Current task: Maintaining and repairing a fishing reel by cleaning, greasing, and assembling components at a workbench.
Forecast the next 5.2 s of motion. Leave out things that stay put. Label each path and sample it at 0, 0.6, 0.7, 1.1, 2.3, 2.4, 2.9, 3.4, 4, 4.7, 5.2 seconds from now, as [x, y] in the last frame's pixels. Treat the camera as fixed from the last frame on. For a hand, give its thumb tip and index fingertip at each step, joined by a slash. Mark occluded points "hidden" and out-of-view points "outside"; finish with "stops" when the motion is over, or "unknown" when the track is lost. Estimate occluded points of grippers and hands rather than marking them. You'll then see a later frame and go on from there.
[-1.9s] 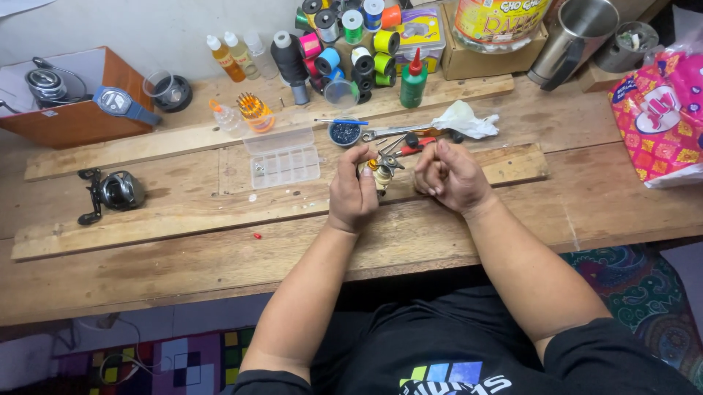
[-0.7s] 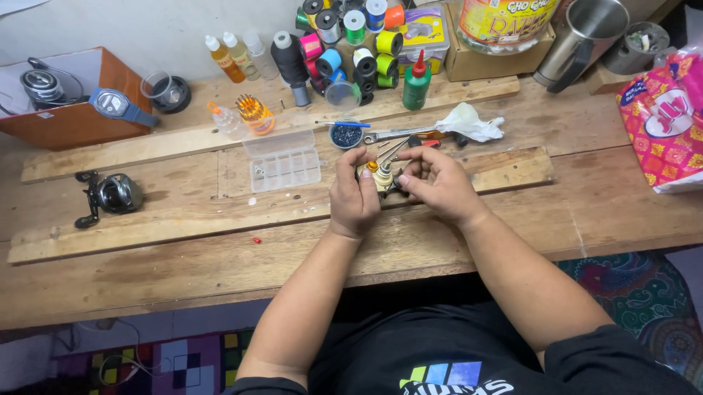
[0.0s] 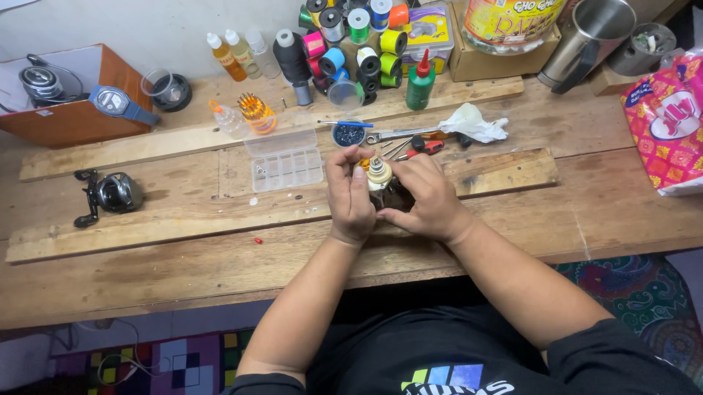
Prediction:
thick silver ring washer: hidden hidden hidden hidden [400, 176] [401, 177] [402, 178] [408, 178] [415, 177] [411, 174] [404, 176]
left hand: [354, 169]/[355, 148] [397, 195]/[369, 145] [395, 195]/[366, 144] [404, 208]/[359, 145] [382, 178]/[386, 159] [383, 179]/[387, 160] [390, 182]/[387, 161] [391, 184]/[385, 160] stops
right hand: [374, 212]/[381, 160] [388, 204]/[386, 161] [391, 195]/[387, 166] [396, 187]/[387, 169] [400, 182]/[398, 166] [400, 181]/[397, 169] [401, 180]/[401, 172] [409, 181]/[407, 173] [412, 180]/[411, 168] stops

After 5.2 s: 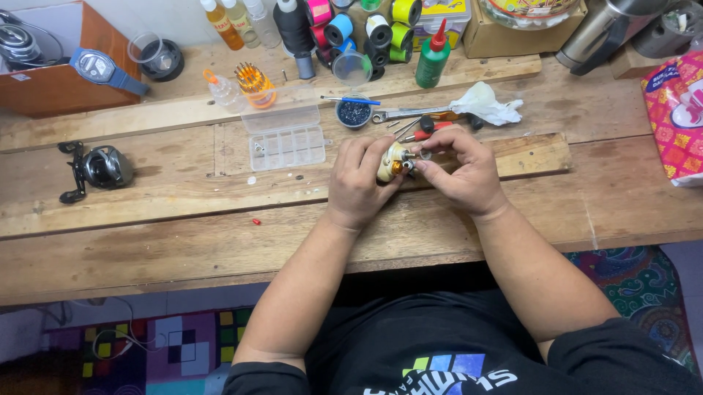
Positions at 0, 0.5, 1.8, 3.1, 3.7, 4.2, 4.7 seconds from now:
thick silver ring washer: [415, 156] [419, 158] [431, 154] stops
thin silver washer: hidden hidden hidden [405, 156] [418, 154] [444, 156] hidden
right hand: [419, 161]/[425, 145] [410, 167]/[428, 154] [412, 159]/[435, 150] [406, 158]/[404, 151] [415, 156]/[415, 149] [446, 165]/[446, 149] [434, 166]/[433, 151]

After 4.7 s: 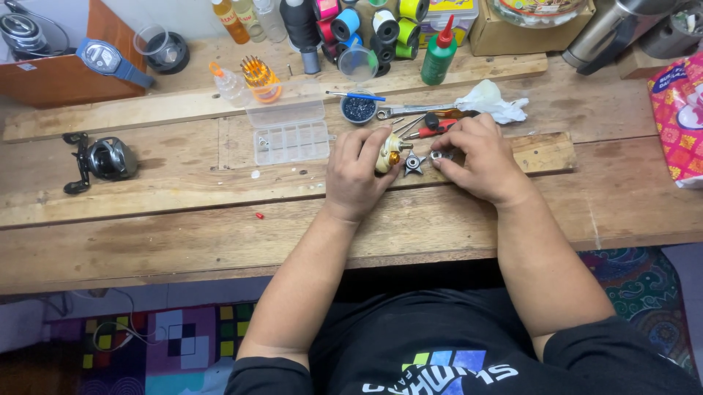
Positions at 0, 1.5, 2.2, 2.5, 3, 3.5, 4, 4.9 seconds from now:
cream and gold fishing reel body: [388, 154] [396, 158] [401, 159] [405, 159] [385, 152] [388, 153] [389, 154] [394, 156]
thick silver ring washer: [436, 156] [419, 150] [420, 152] [421, 152] [448, 138] [450, 138] [450, 137] [425, 147]
left hand: [401, 157]/[387, 127] [406, 160]/[396, 131] [412, 163]/[403, 135] [418, 165]/[404, 133] [399, 153]/[382, 126] [401, 156]/[387, 127] [402, 155]/[387, 127] [405, 160]/[394, 130]
right hand: [438, 164]/[438, 149] [417, 155]/[420, 143] [419, 160]/[422, 147] [422, 155]/[423, 143] [455, 147]/[446, 130] [456, 146]/[447, 129] [455, 143]/[444, 131] [429, 153]/[428, 137]

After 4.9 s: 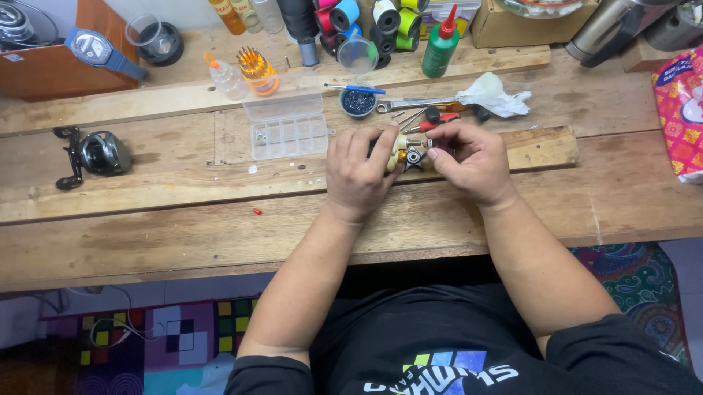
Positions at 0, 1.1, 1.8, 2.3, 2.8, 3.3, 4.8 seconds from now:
cream and gold fishing reel body: [395, 153] [401, 155] [392, 151] [394, 151] [394, 152] [396, 153] [409, 185]
thick silver ring washer: [428, 144] [422, 146] [466, 137] [463, 141] [459, 138] [449, 138] [441, 147]
left hand: [406, 157]/[395, 125] [411, 160]/[402, 128] [401, 152]/[388, 124] [402, 155]/[391, 123] [403, 155]/[392, 124] [404, 160]/[395, 126] [424, 202]/[424, 151]
right hand: [430, 149]/[430, 132] [424, 151]/[422, 138] [474, 140]/[455, 126] [473, 144]/[454, 129] [468, 142]/[449, 130] [456, 144]/[447, 128] [448, 150]/[436, 137]

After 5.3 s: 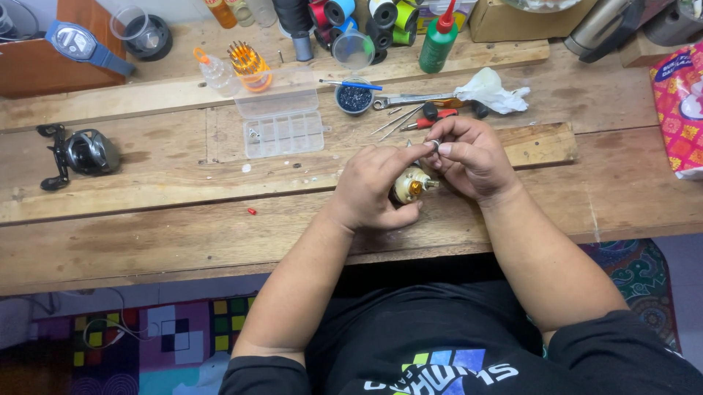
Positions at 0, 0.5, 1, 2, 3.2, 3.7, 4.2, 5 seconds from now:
cream and gold fishing reel body: [410, 184] [409, 185] [406, 181] [398, 154] [399, 154] [396, 153] [397, 154] [388, 150]
thick silver ring washer: [435, 145] [435, 145] [441, 142] [422, 144] [413, 146] [410, 145] [412, 146] hidden
left hand: [423, 204]/[431, 146] [423, 205]/[432, 147] [421, 197]/[419, 146] [409, 163]/[401, 122] [414, 167]/[403, 125] [412, 162]/[397, 122] [410, 164]/[400, 125] [401, 155]/[388, 117]
right hand: [439, 151]/[429, 136] [438, 151]/[430, 137] [446, 142]/[433, 130] [423, 148]/[425, 131] [416, 149]/[413, 137] [412, 149]/[412, 137] [413, 150]/[413, 140] [418, 146]/[418, 126]

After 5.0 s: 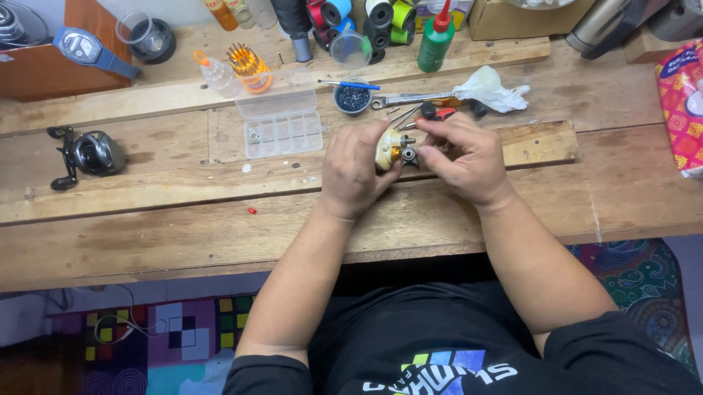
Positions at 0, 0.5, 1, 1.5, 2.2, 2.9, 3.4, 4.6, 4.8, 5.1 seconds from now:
cream and gold fishing reel body: [388, 149] [369, 138] [371, 140] [371, 141] [373, 143] [375, 143] [378, 145] [385, 149] [383, 146] [367, 138]
thin silver washer: hidden [445, 145] [432, 133] [390, 129] [390, 132] [391, 132] [397, 135] [400, 141] [398, 136] hidden
left hand: [402, 155]/[387, 116] [390, 143]/[358, 105] [394, 147]/[361, 110] [395, 146]/[364, 109] [393, 148]/[365, 111] [392, 150]/[368, 113] [394, 150]/[373, 112] [396, 156]/[386, 120] [394, 152]/[380, 117] [395, 150]/[355, 108]
right hand: [418, 145]/[418, 125] [448, 147]/[445, 131] [436, 138]/[434, 129] [399, 133]/[400, 129] [395, 137]/[399, 124] [392, 139]/[393, 121] [402, 139]/[402, 130] [401, 137]/[408, 138] [402, 136]/[408, 137] [417, 130]/[416, 122]

